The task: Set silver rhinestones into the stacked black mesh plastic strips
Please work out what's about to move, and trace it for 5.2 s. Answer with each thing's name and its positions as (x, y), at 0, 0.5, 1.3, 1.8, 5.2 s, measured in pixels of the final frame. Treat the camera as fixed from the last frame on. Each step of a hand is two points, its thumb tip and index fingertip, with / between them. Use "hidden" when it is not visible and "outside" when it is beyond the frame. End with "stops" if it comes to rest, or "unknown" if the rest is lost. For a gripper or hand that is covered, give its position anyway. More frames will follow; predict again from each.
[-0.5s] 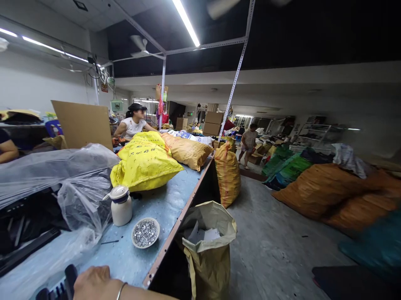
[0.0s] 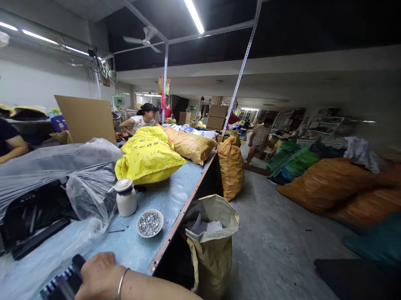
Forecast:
stack of black plastic strips: (63, 283) outside outside outside hidden
right hand: outside/(90, 281) (66, 292)/(72, 288) outside outside unknown

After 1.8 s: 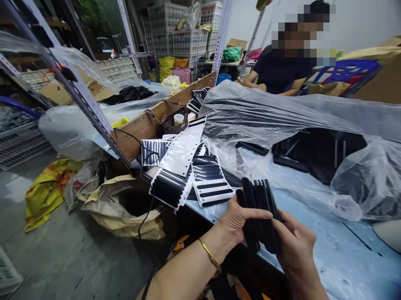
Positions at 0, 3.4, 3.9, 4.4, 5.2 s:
large translucent plastic bag of strips: (301, 142) (301, 142) (301, 142) (281, 125) (272, 127)

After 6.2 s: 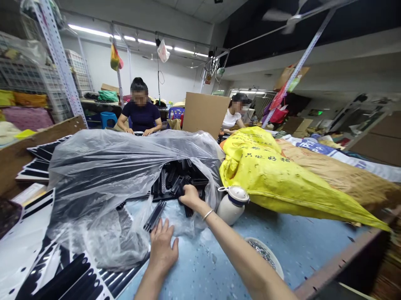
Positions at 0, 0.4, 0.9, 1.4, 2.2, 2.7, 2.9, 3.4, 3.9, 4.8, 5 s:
small bunch of black mesh strips: hidden hidden (164, 213) (173, 221) (177, 259) (178, 266) (181, 266) (187, 266) (178, 278) outside outside
left hand: (173, 239)/(174, 227) (174, 236)/(174, 230) (173, 237)/(173, 229) (167, 243)/(173, 235) (171, 267)/(171, 264) (169, 270)/(172, 257) (173, 275)/(177, 257) (179, 279)/(182, 256) (168, 254)/(166, 255) outside/(148, 292) outside
right hand: (175, 197)/(183, 197) (182, 188)/(188, 184) (169, 203)/(173, 197) (173, 238)/(182, 230) (184, 266)/(190, 273) (184, 273)/(188, 280) (187, 276)/(190, 284) (190, 272)/(193, 283) outside/(192, 289) outside outside/(181, 296)

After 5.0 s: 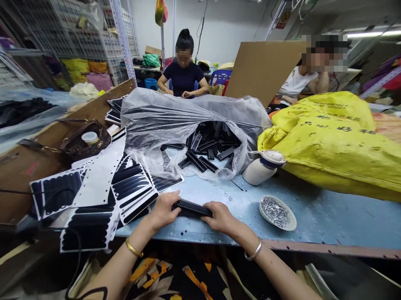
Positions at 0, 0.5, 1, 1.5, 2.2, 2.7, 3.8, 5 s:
small bunch of black mesh strips: (192, 208) (190, 214) (191, 213) (193, 211) (196, 199) (197, 198) (195, 201) (193, 194)
black mesh plastic strip: (196, 161) (196, 161) (196, 161) (196, 161) (196, 161) (199, 156) (195, 192) (192, 188)
black mesh plastic strip: (209, 164) (209, 164) (209, 164) (209, 164) (209, 164) (209, 164) (209, 164) (192, 207)
left hand: (177, 209)/(181, 199) (173, 218)/(177, 215) (176, 216)/(179, 212) (175, 212)/(177, 211) (178, 199)/(182, 196) (183, 198)/(185, 189) (178, 205)/(183, 191) (188, 204)/(188, 205)
right hand: (201, 216)/(202, 209) (203, 219)/(208, 215) (196, 210)/(200, 209) (202, 211)/(198, 206) (204, 195)/(209, 190) (199, 165)/(204, 167) (204, 212)/(210, 193) (195, 219)/(197, 205)

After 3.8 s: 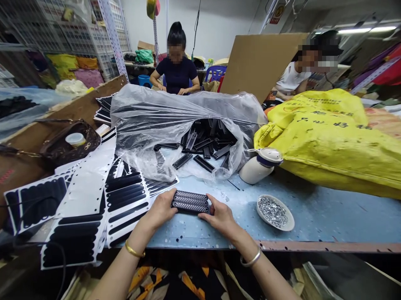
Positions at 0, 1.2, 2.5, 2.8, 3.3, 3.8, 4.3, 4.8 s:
black mesh plastic strip: (204, 163) (186, 214) (190, 212) stops
black mesh plastic strip: (182, 161) (182, 161) (182, 161) (182, 161) (185, 157) (194, 218) (196, 231) (191, 220)
left hand: (173, 209)/(178, 194) (182, 211)/(182, 212) (173, 214)/(178, 195) (174, 217)/(173, 188) (173, 202)/(169, 184) (192, 236)/(193, 210) (179, 242)/(182, 239) (169, 221)/(170, 222)
right hand: (200, 215)/(206, 195) (189, 227)/(191, 211) (204, 219)/(208, 201) (202, 188)/(206, 186) (184, 165)/(187, 164) (189, 219)/(192, 219) (207, 235)/(205, 220) (202, 224)/(208, 217)

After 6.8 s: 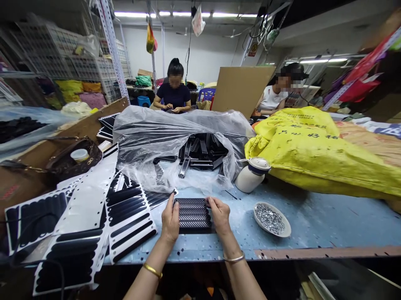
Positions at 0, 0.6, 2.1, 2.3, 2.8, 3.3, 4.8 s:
right hand: (208, 196)/(205, 201) (265, 213)/(266, 209) (262, 220)/(263, 216) (267, 219)/(263, 218) (260, 211)/(265, 215) (259, 208)/(266, 211) (264, 206)/(260, 207)

